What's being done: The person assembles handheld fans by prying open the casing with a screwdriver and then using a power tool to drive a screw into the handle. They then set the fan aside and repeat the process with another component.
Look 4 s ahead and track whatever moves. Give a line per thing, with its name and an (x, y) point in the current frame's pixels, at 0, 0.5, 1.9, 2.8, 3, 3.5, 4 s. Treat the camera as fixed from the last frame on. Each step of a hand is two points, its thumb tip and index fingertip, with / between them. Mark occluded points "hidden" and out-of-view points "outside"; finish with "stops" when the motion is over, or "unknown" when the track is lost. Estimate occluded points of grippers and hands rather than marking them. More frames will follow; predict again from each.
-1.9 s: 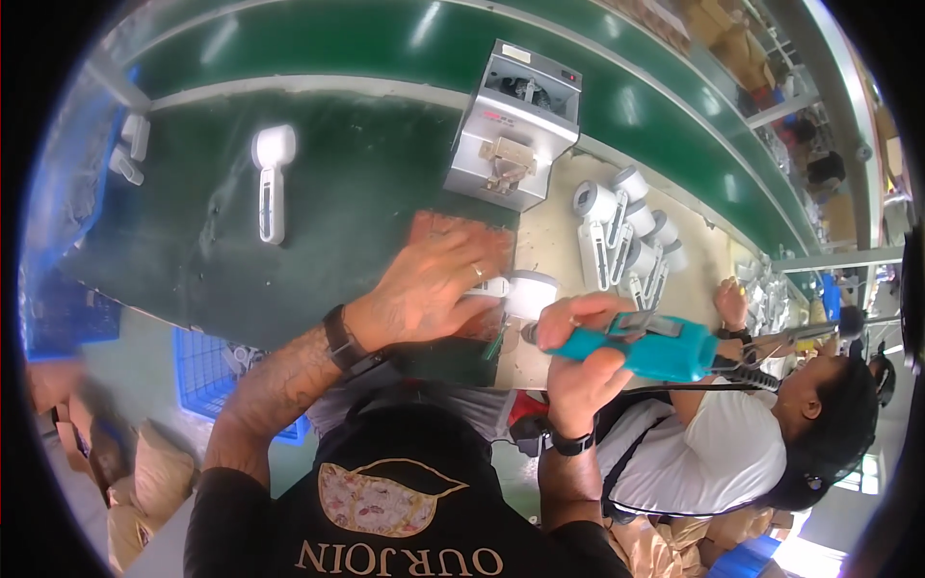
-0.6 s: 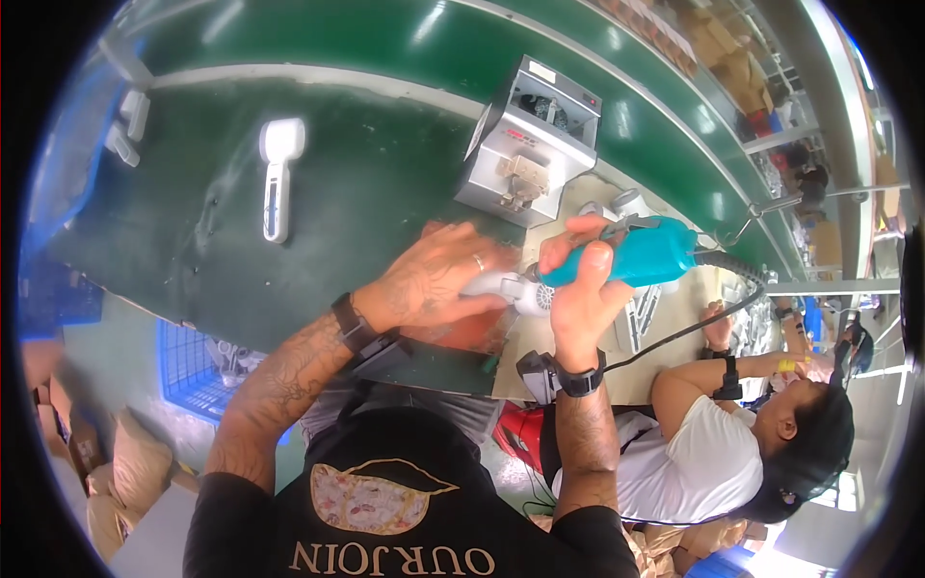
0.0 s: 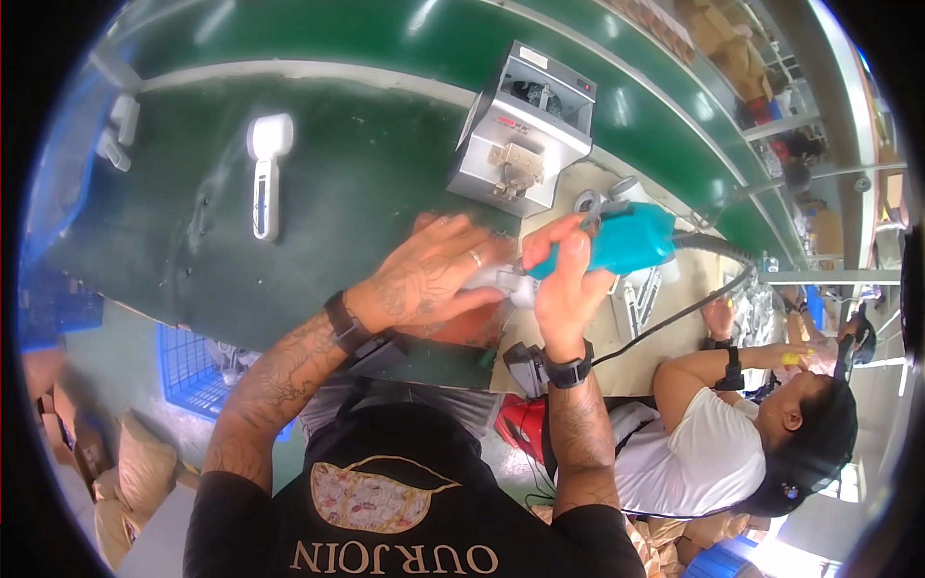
teal electric screwdriver: (607, 243) (602, 150) (616, 283) (641, 398) (639, 406) (625, 382) (648, 346)
white handheld fan: (494, 280) (485, 277) (500, 274) (285, 179) stops
white handheld fan: (590, 207) (590, 207) (590, 207) (590, 207) (595, 236) (526, 288) (497, 308)
left hand: (489, 295)/(502, 253) (491, 295)/(500, 261) (488, 285)/(510, 253) (549, 264)/(558, 231) (599, 274)/(597, 241) (501, 295)/(531, 266) (486, 312)/(494, 291)
right hand: (574, 229)/(550, 229) (578, 126)/(557, 126) (577, 267)/(556, 259) (637, 421)/(602, 364) (632, 429)/(598, 373) (611, 401)/(585, 343) (657, 351)/(601, 290)

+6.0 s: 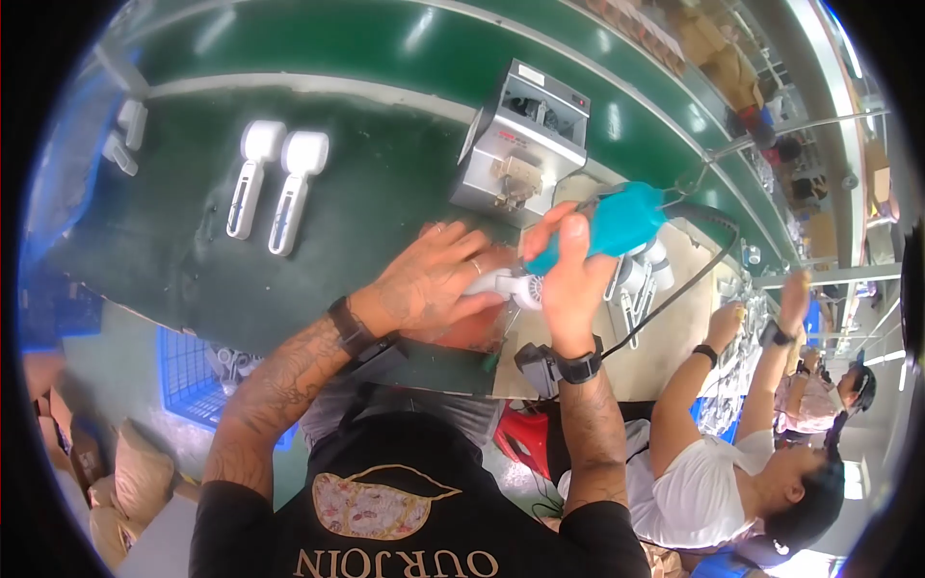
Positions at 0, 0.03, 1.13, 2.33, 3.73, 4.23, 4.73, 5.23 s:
teal electric screwdriver: (600, 231) (605, 226) (617, 285) (622, 400) (577, 323) (569, 321) (617, 349) (606, 154)
white handheld fan: (502, 283) (504, 283) (494, 284) (333, 196) (302, 194) stops
white handheld fan: (618, 225) (618, 225) (618, 225) (618, 225) (541, 286) (511, 294) (507, 289) (493, 288)
left hand: (490, 299)/(504, 260) (490, 300)/(505, 261) (483, 292)/(505, 259) (317, 232)/(317, 204) (526, 298)/(524, 277) (493, 306)/(502, 283) (501, 303)/(507, 276) (496, 304)/(510, 268)
right hand: (576, 213)/(552, 215) (584, 206)/(559, 207) (596, 275)/(565, 245) (602, 422)/(571, 368) (546, 320)/(551, 304) (531, 315)/(538, 302) (599, 352)/(576, 315) (589, 133)/(566, 132)

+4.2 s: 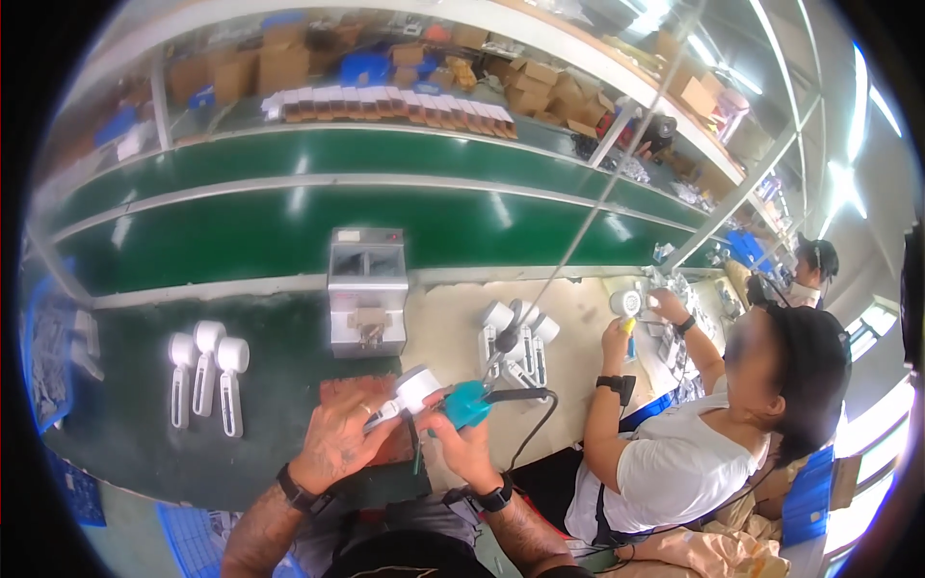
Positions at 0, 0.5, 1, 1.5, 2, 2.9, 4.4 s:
teal electric screwdriver: (464, 405) (492, 409) (413, 269) (411, 305) (466, 342) (437, 351) (460, 368)
right hand: (429, 413)/(433, 400) (469, 419)/(456, 398) (391, 262)/(382, 267) (375, 311)/(373, 314) (427, 346)/(417, 333) (396, 358)/(398, 361) (433, 366)/(421, 356)

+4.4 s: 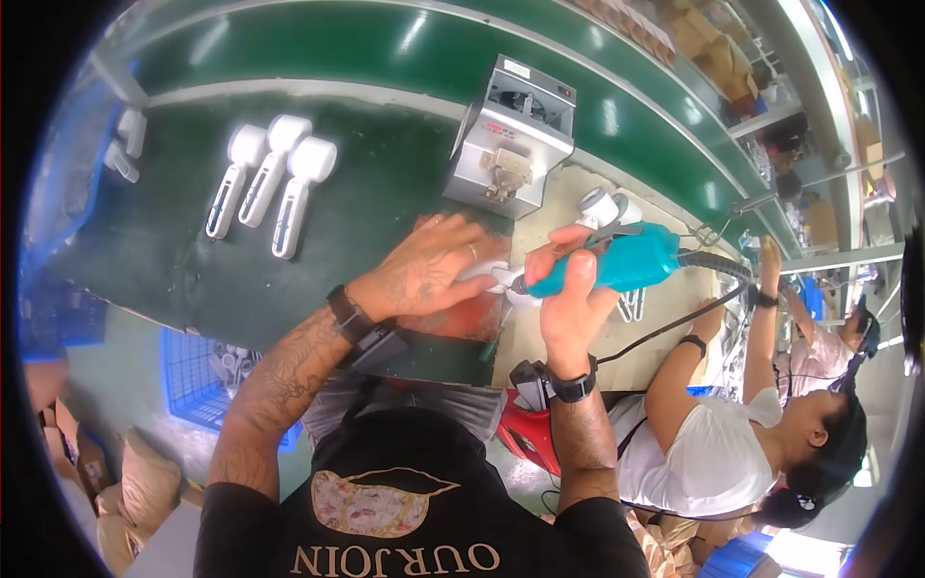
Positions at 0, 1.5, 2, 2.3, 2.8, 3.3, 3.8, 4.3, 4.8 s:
teal electric screwdriver: (607, 266) (599, 376) (604, 403) (598, 375) (620, 360) (609, 338) (616, 291) stops
white handheld fan: (491, 275) (319, 190) stops
white handheld fan: (597, 212) (597, 212) (585, 227) (587, 224) (576, 257) (504, 288) (495, 296) stops
left hand: (480, 284)/(497, 254) (443, 229)/(442, 194) (590, 225)/(565, 214) (592, 241)/(574, 210) (577, 273)/(566, 258) (484, 296)/(497, 274) (491, 308)/(497, 274) (491, 306)/(493, 272) (493, 311)/(493, 280)
right hand: (586, 251)/(559, 233) (567, 393)/(553, 346) (583, 426)/(557, 370) (578, 401)/(553, 349) (596, 361)/(577, 326) (583, 346)/(560, 297) (603, 295)/(564, 244) unknown

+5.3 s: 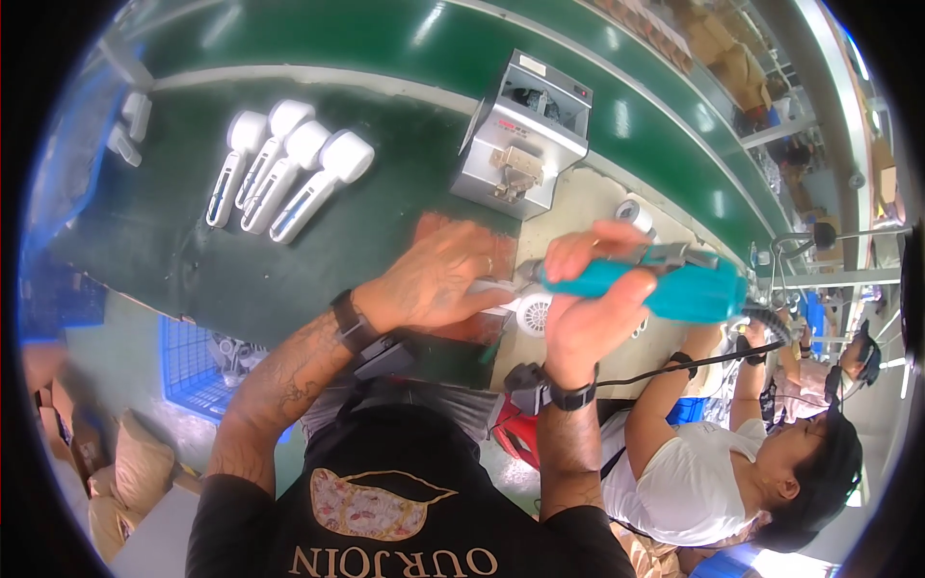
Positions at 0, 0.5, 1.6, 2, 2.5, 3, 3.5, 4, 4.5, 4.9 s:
teal electric screwdriver: (643, 285) (593, 143) (598, 231) (614, 192) (581, 163) (614, 268) (598, 273) (619, 400) (618, 439) (615, 414)
white handheld fan: (506, 299) (489, 273) (495, 274) (501, 274) (489, 273) (494, 272) (487, 271) (355, 205) (334, 193) (334, 193)
white handheld fan: (612, 290) (612, 290) (612, 290) (612, 290) (612, 290) (612, 290) (612, 290) (612, 290) (609, 291) (572, 291)
left hand: (498, 301)/(498, 266) (497, 296)/(502, 256) (495, 292)/(498, 253) (494, 290)/(501, 255) (483, 278)/(497, 253) (487, 282)/(504, 249) (485, 284)/(501, 251) (351, 234)/(356, 205) (598, 328)/(611, 298) (571, 320)/(580, 295)
right hand: (642, 276)/(591, 220) (566, 123)/(547, 127) (565, 216)/(542, 226) (579, 165)/(556, 166) (564, 147)/(542, 153) (589, 259)/(565, 235) (561, 262)/(547, 252) (615, 425)/(580, 366) (597, 459)/(575, 399) (595, 421)/(577, 373)

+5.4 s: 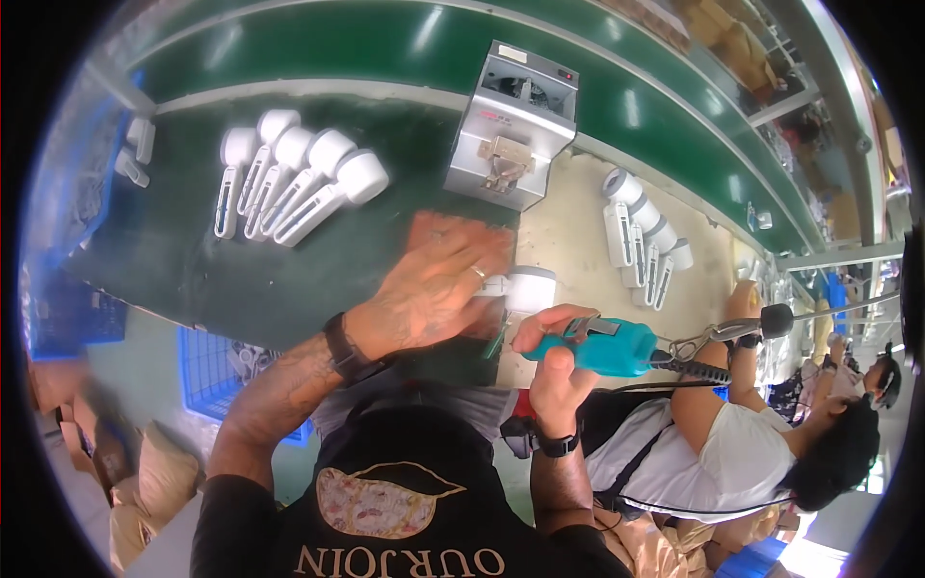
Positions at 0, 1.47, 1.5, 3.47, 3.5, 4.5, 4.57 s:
teal electric screwdriver: (593, 347) (606, 223) (607, 224) (611, 264) (610, 264) (636, 374) (625, 386)
white handheld fan: (502, 288) (488, 272) (489, 273) (484, 273) (484, 274) (454, 298) (413, 262)
left hand: (490, 298)/(503, 269) (494, 292)/(496, 250) (493, 292)/(495, 250) (483, 280)/(497, 250) (483, 281)/(497, 250) (441, 312)/(448, 289) (409, 289)/(410, 261)
right hand: (558, 360)/(546, 309) (577, 211)/(556, 194) (576, 213)/(555, 196) (581, 257)/(558, 233) (581, 257)/(558, 233) (656, 392)/(600, 337) (644, 410)/(592, 351)

